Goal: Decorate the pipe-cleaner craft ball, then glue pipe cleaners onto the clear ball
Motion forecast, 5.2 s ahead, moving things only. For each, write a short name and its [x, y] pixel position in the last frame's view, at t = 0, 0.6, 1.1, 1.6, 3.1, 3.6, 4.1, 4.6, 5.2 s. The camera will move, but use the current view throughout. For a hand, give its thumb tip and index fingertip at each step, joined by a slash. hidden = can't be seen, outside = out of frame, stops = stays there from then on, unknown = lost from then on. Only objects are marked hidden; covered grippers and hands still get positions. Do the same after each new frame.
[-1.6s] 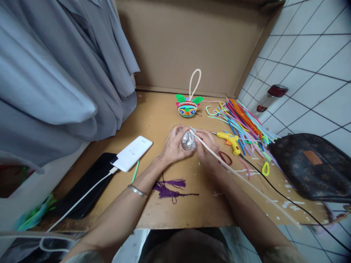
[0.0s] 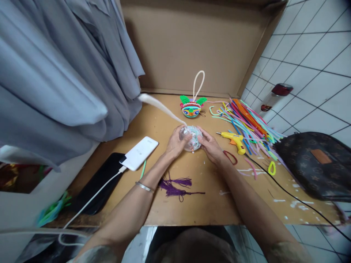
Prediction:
cream pipe cleaner: [163, 109] [182, 104] [172, 79] [174, 77] [227, 137] [211, 170] [216, 178] [221, 173] [222, 173]
yellow hot glue gun: [235, 139] [235, 139] [235, 139] [235, 139] [235, 139] [230, 136] [231, 135] [213, 127] [215, 126]
left hand: [191, 134]/[186, 126] [185, 130]/[187, 128] [190, 134]/[189, 131] [191, 135]/[188, 131] [195, 148]/[188, 128] stops
right hand: [197, 136]/[193, 126] [194, 138]/[193, 127] [195, 134]/[191, 130] [195, 136]/[190, 130] [197, 137]/[193, 131] [226, 137]/[234, 134] [230, 139]/[240, 138] [212, 133]/[218, 132] [213, 132]/[219, 132]

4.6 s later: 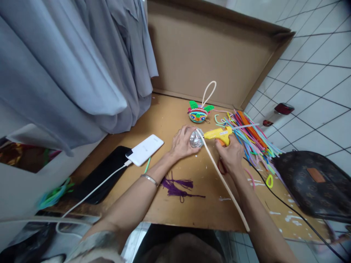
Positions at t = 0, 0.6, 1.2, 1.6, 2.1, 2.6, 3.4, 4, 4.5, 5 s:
cream pipe cleaner: [222, 179] [223, 180] [227, 175] [226, 184] [231, 182] [239, 188] [220, 174] [224, 177] stops
right hand: [218, 140]/[222, 140] [218, 139]/[223, 140] [217, 140]/[221, 143] [218, 141]/[222, 146] stops

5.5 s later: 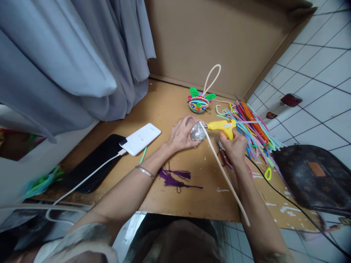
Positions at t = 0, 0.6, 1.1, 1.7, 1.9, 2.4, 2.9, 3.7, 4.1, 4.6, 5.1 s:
cream pipe cleaner: [224, 173] [226, 173] [224, 169] [232, 178] [244, 181] [236, 178] [252, 181] [240, 188] [249, 166] [249, 166] [235, 185]
yellow hot glue gun: [223, 126] [222, 126] [225, 127] [227, 135] [236, 139] stops
right hand: [221, 134]/[225, 139] [221, 134]/[226, 139] [222, 133]/[225, 138] [225, 134]/[233, 131] [208, 137]/[211, 127] [209, 138]/[204, 136] [207, 139]/[201, 139] [205, 141]/[201, 139] [210, 138]/[203, 135] [208, 139]/[200, 135] [204, 142]/[199, 138]

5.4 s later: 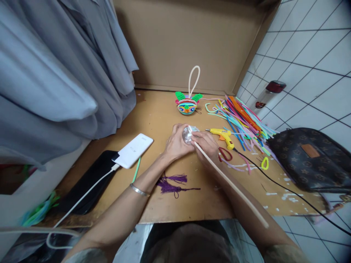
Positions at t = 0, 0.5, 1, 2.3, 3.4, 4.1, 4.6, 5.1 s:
cream pipe cleaner: [228, 180] [227, 179] [229, 178] [247, 164] [171, 81] [165, 76] [173, 76] [205, 96]
left hand: [193, 145]/[189, 127] [192, 145]/[188, 126] [192, 145]/[186, 122] [195, 148]/[192, 128] [192, 141]/[183, 125] [189, 130]/[185, 127] [190, 133]/[185, 127] [194, 142]/[185, 128]
right hand: [193, 143]/[187, 140] [192, 142]/[187, 140] [192, 142]/[187, 140] [194, 138]/[188, 136] [192, 141]/[193, 127] [189, 143]/[191, 129] [187, 145]/[190, 130] [189, 148]/[192, 133]

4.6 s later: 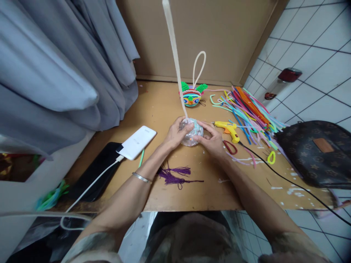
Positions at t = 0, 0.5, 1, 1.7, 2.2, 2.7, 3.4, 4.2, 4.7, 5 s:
clear plastic ball: [191, 131] [192, 132] [192, 131] [191, 127] [190, 125] [190, 123] [187, 121] [192, 126] stops
cream pipe cleaner: [177, 62] [212, 85] [233, 119] [178, 85] [188, 97] [191, 91] [182, 93] [211, 99] [214, 99] [220, 117]
yellow hot glue gun: [228, 128] [228, 128] [228, 128] [225, 126] [228, 113] [213, 106] [209, 100] [213, 108] stops
left hand: [194, 125]/[189, 119] [198, 135]/[189, 121] [197, 135]/[190, 120] [197, 128]/[186, 115] [195, 128]/[185, 114] [195, 127]/[185, 113] [193, 123]/[184, 111] [197, 128]/[189, 114] stops
right hand: [192, 137]/[195, 123] [193, 141]/[196, 126] [197, 136]/[196, 124] [223, 127]/[233, 126] [225, 120]/[233, 118] [212, 114]/[218, 112] [209, 110]/[213, 108] [213, 116]/[216, 112] stops

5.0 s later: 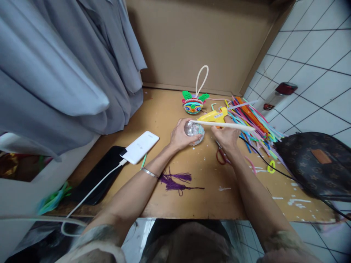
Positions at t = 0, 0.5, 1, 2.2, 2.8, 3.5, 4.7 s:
cream pipe cleaner: [220, 125] [223, 123] [224, 123] [220, 119] [222, 124] [229, 120] [226, 125]

